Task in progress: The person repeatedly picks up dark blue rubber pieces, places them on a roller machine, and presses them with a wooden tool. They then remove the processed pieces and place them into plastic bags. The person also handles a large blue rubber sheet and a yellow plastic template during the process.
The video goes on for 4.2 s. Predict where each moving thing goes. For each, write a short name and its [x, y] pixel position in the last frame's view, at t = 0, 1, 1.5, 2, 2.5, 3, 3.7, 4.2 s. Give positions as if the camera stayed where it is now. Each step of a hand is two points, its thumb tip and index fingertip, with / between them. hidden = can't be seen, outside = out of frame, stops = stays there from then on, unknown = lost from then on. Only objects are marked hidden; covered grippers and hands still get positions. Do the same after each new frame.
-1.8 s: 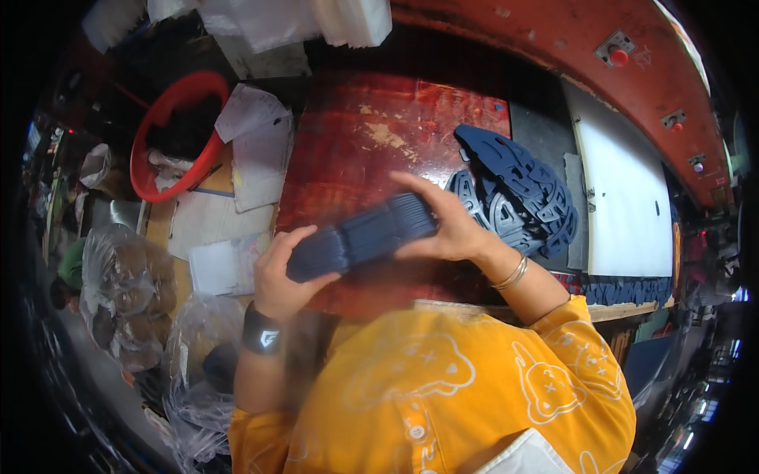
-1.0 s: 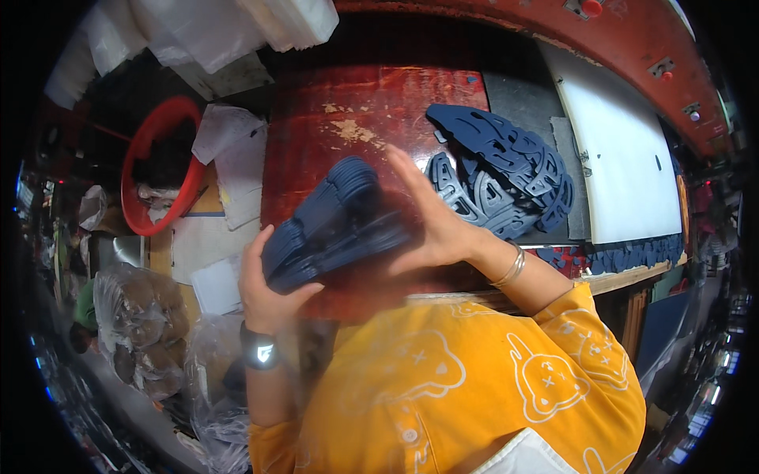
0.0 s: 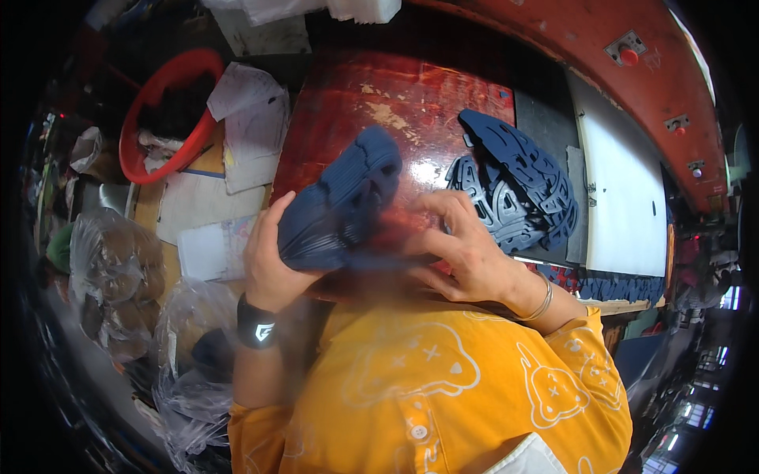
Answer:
stack of dark blue cut rubber pieces: [340, 204] [319, 244] [216, 361] [219, 355] [234, 351] [191, 368] hidden hidden
stack of dark blue cut rubber pieces: [514, 184] [514, 184] [514, 184] [514, 184] [514, 184] [514, 184] [498, 190] [523, 206]
clear plastic bag: [199, 346] [199, 346] [210, 354] [230, 360] [231, 361] [190, 357] stops
left hand: [332, 256]/[289, 192] [317, 271]/[260, 227] [215, 380]/[221, 367] [305, 363]/[310, 352] [277, 372]/[263, 360] [256, 394]/[242, 385] [471, 140]/[492, 123] [491, 205]/[510, 176]
right hand: [416, 279]/[412, 257] [369, 242]/[302, 197] [202, 364]/[214, 352] [201, 351]/[212, 355] [222, 347]/[215, 327] [222, 374]/[203, 349] [549, 199]/[569, 175] [544, 238]/[571, 199]

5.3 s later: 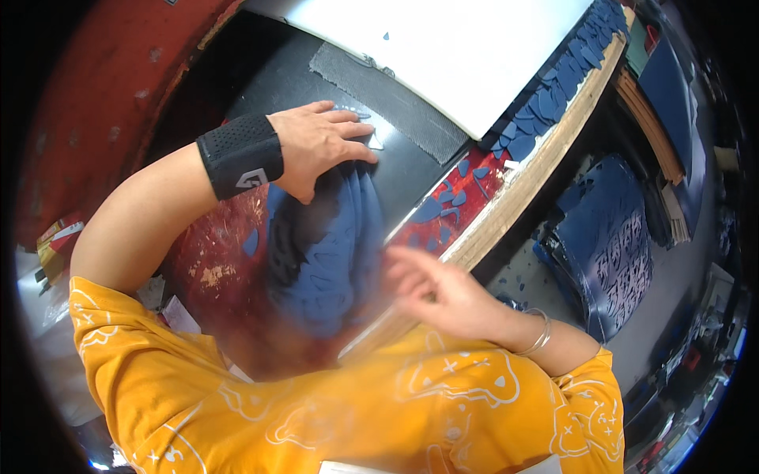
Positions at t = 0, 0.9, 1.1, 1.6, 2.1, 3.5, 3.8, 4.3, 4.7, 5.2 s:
stack of dark blue cut rubber pieces: [326, 243] [249, 350] [270, 335] [255, 331] [256, 325] [251, 352] [253, 381] outside [309, 446] [307, 450]
clear plastic bag: [329, 455] [329, 455] [329, 455] [329, 455] [329, 455] [329, 455] [329, 455] [353, 443] [347, 430] [348, 413]
left hand: [301, 199]/[369, 155] [278, 357]/[234, 334] [285, 349]/[249, 332] [280, 340]/[224, 320] [284, 337]/[228, 320] [278, 341]/[246, 341] [271, 342]/[250, 346] [327, 396]/[321, 404] [313, 382]/[302, 394] [315, 363]/[308, 372]
right hand: [393, 310]/[387, 257] [308, 288]/[239, 280] [336, 283]/[278, 263] [316, 284]/[239, 256] [318, 316]/[238, 252] [302, 316]/[251, 299] [282, 320]/[225, 330] [279, 473]/[284, 451] [306, 436]/[304, 426] [305, 441]/[309, 433]

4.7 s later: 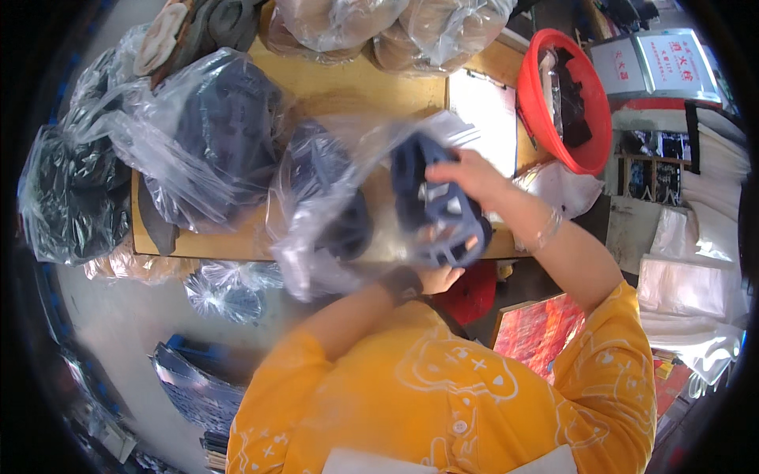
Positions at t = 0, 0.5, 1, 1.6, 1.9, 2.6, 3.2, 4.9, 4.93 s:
stack of dark blue cut rubber pieces: [436, 201] [433, 208] [398, 199] [371, 158] [375, 193] hidden hidden hidden hidden
clear plastic bag: [350, 201] [354, 200] [350, 196] [392, 176] [384, 190] hidden hidden hidden hidden
left hand: [456, 269]/[459, 237] [445, 249]/[438, 215] [438, 241]/[450, 231] [423, 231]/[438, 204] [397, 110]/[395, 101] [640, 229]/[681, 192] [500, 443]/[526, 433] outside outside
right hand: [427, 174]/[424, 168] [427, 170]/[419, 176] [407, 164]/[391, 151] [382, 165]/[384, 143] [374, 162]/[386, 138] [460, 256]/[460, 244] outside/[354, 473] outside/[258, 467] outside/[259, 472]

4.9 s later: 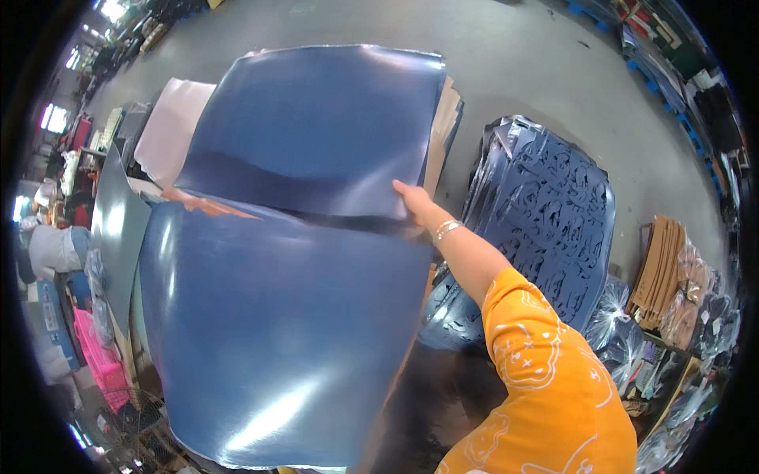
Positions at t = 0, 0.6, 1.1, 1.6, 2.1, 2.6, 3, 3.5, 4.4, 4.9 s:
large blue rubber sheet: [318, 133] [117, 142] hidden hidden outside outside outside outside outside outside
right hand: [389, 181]/[398, 190] [127, 139]/[148, 175] unknown

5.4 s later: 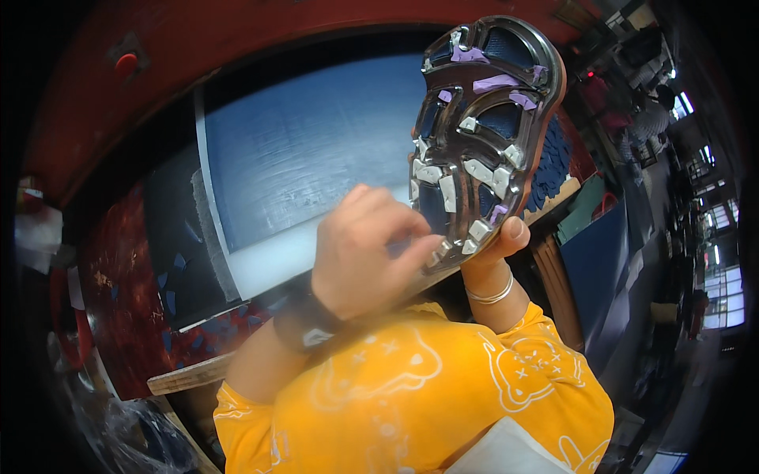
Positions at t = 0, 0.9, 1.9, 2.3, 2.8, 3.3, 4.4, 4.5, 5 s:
large blue rubber sheet: [314, 160] [314, 160] [314, 160] [395, 150] [377, 155] stops
orange sole-shaped cutting die: [480, 148] [369, 147] [308, 158] [301, 177] [301, 177] [301, 177] [290, 163] [287, 159] [324, 129]
red sliding press table with white cutting board: [302, 213] [302, 213] [302, 213] [320, 219] [342, 221] [344, 240] [313, 213] stops
left hand: [426, 248]/[413, 239] [340, 254]/[319, 216] [309, 255]/[297, 240] [362, 303]/[359, 299] [348, 292]/[342, 296] [353, 296]/[346, 300] [290, 222]/[250, 201] [300, 212]/[254, 191] [330, 233]/[273, 198]
right hand: [519, 226]/[477, 125] [361, 176]/[349, 121] [299, 205]/[285, 156] [384, 171]/[389, 136] [560, 55]/[590, 63] [435, 276]/[429, 256] [299, 224]/[287, 166] [297, 223]/[287, 164] [336, 153]/[320, 119]

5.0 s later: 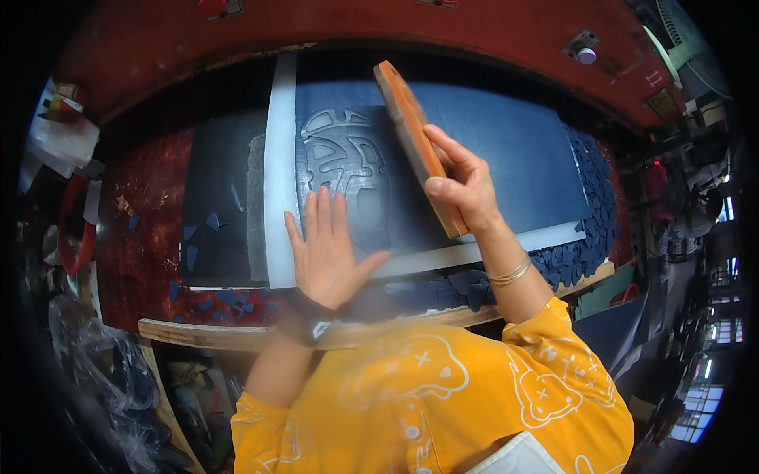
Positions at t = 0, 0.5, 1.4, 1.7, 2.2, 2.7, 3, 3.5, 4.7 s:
orange sole-shaped cutting die: [419, 148] [424, 147] [441, 273] [441, 273] [441, 273] [423, 166] [427, 150] [484, 151] [479, 231]
red sliding press table with white cutting board: [362, 213] [362, 213] [401, 255] [401, 261] [399, 266] [393, 218] [393, 218] [393, 218] [429, 271]
left hand: [382, 253]/[336, 196] [380, 250]/[335, 193] [419, 311]/[410, 310] [418, 311]/[406, 314] [419, 315]/[407, 319] [397, 249]/[371, 209] [437, 242]/[386, 171] [419, 241]/[387, 187] [430, 307]/[423, 308]
right hand: [428, 186]/[419, 136] [408, 205]/[413, 156] [595, 241]/[610, 223] [470, 323]/[477, 301] [472, 331]/[479, 300] [395, 221]/[411, 159] [408, 212]/[421, 149] [467, 195]/[472, 150] [600, 231]/[636, 220]

